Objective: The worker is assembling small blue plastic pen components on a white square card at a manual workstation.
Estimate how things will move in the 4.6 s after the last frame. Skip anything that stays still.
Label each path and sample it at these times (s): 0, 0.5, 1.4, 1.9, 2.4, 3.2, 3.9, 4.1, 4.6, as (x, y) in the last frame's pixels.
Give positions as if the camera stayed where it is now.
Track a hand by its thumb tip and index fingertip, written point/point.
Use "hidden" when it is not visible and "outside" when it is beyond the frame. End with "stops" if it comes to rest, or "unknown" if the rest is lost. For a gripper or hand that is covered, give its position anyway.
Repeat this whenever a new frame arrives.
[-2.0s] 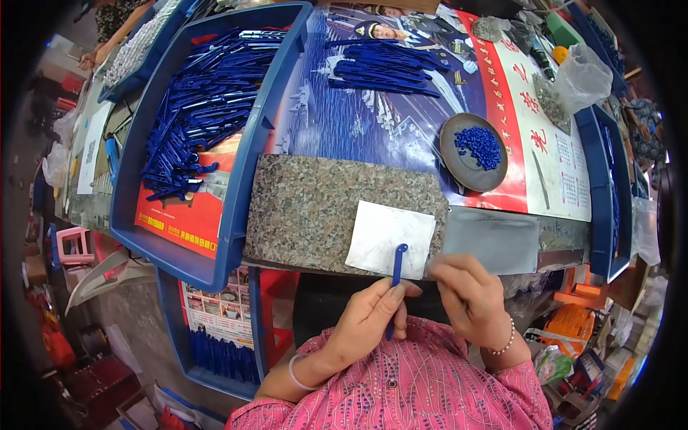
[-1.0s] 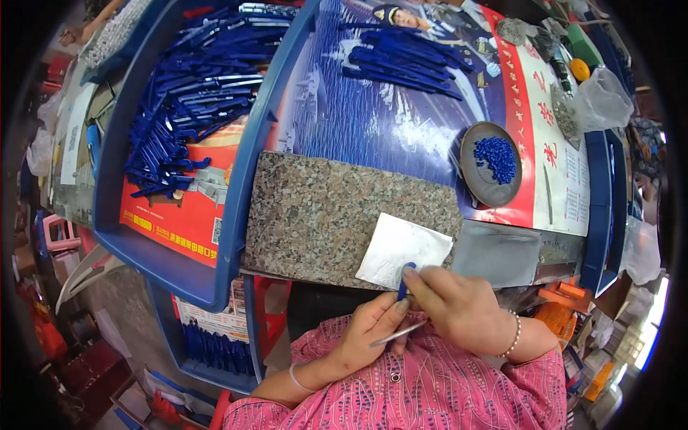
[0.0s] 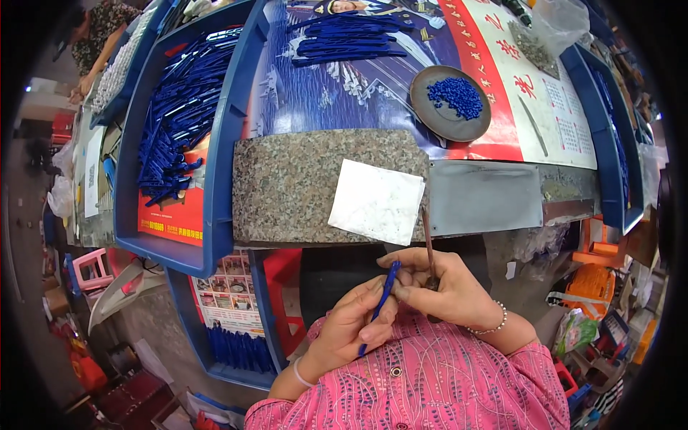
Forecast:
blue plastic pen piece with curved tip: (382, 301) (385, 311) (384, 249) (387, 249) (395, 243) (387, 243) (397, 244) stops
small hammer with thin metal handle: (430, 256) (431, 267) (405, 286) (392, 295) (417, 269) (463, 214) (497, 337) (495, 289) (495, 253)
white square card: (376, 202) (376, 202) (376, 202) (376, 202) (374, 197) (397, 207) (391, 203) stops
left hand: (376, 283)/(400, 285) (379, 294)/(401, 293) (383, 255)/(403, 258) (388, 258)/(402, 264) (386, 254)/(405, 256) (387, 253)/(400, 251) (397, 253)/(406, 262) (397, 253)/(405, 260) (394, 256)/(406, 256)
right hand: (399, 289)/(386, 267) (397, 299)/(389, 291) (427, 236)/(406, 220) (422, 268)/(393, 229) (428, 203)/(411, 190) (452, 192)/(436, 226) (396, 254)/(388, 241) (431, 262)/(414, 248) (455, 234)/(445, 232)

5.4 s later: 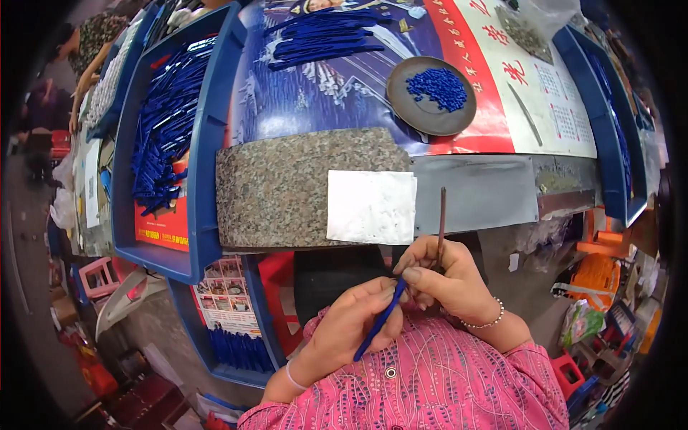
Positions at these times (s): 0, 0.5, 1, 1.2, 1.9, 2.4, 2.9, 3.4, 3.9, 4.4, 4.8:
blue plastic pen piece with curved tip: (382, 318) (393, 313) (405, 305) (412, 295) (426, 254) (395, 300) (363, 316) (249, 325) (191, 338) hidden hidden
small hammer with thin metal handle: (441, 242) (447, 241) (465, 249) (466, 243) (495, 200) (464, 223) (439, 220) (321, 322) (344, 311) (343, 343) (441, 236)
left hand: (390, 288)/(405, 295) (395, 286)/(410, 297) (409, 308)/(403, 296) (409, 305)/(402, 297) (429, 266)/(416, 259) (397, 267)/(412, 278) (367, 289)/(389, 284) (224, 326)/(230, 318) (195, 342)/(188, 336) (242, 340)/(236, 334) (289, 313)/(275, 294)
right hand: (405, 269)/(401, 270) (416, 270)/(413, 273) (428, 279)/(422, 275) (430, 275)/(424, 270) (458, 227)/(442, 218) (427, 248)/(416, 243) (397, 262)/(395, 259) (315, 346)/(304, 329) (341, 336)/(339, 326) (340, 355)/(334, 344) (411, 247)/(403, 228)

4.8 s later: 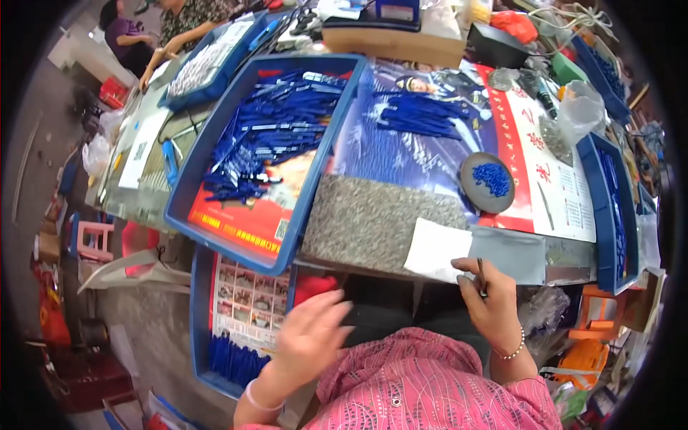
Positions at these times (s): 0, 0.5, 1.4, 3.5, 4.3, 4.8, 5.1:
small hammer with thin metal handle: (482, 278) (491, 263) (492, 263) (495, 188) (503, 173) (546, 194) (559, 213)
blue plastic pen piece with curved tip: hidden hidden hidden (410, 304) (417, 293) (428, 295) (435, 296)
left hand: (340, 329)/(340, 307) (404, 270)/(404, 241) (372, 98)/(372, 97) (409, 334)/(419, 324) (413, 323)/(422, 314) (434, 319)/(443, 307) (449, 298)/(460, 290)
right hand: (459, 285)/(456, 270) (469, 269)/(465, 260) (472, 275)/(468, 271) (500, 203)/(500, 195) (502, 195)/(503, 189) (519, 208)/(520, 198) (528, 229)/(529, 218)

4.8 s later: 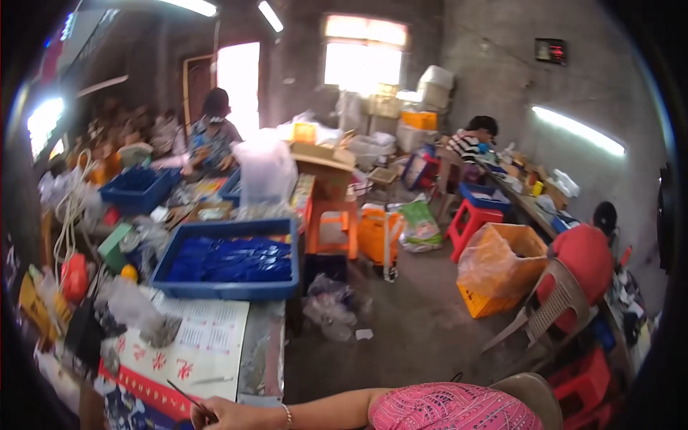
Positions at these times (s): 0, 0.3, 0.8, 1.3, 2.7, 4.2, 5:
small hammer with thin metal handle: (193, 401) (208, 393) outside outside outside outside outside
right hand: outside outside/(215, 429) outside outside outside outside outside

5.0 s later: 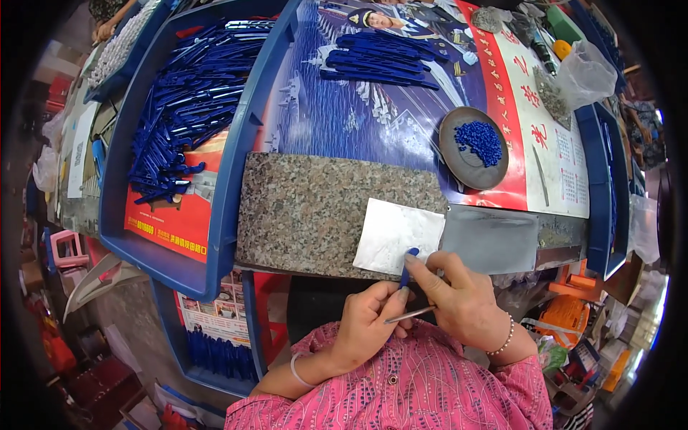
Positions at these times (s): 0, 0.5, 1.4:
small hammer with thin metal handle: (415, 313) (407, 320) (462, 287)
blue plastic pen piece with curved tip: (404, 282) (402, 282) (406, 329)
left hand: (403, 291)/(410, 300) (402, 291)/(410, 303) (403, 324)/(411, 343)
right hand: (432, 293)/(414, 262) (430, 294)/(413, 266) (423, 314)/(412, 310)

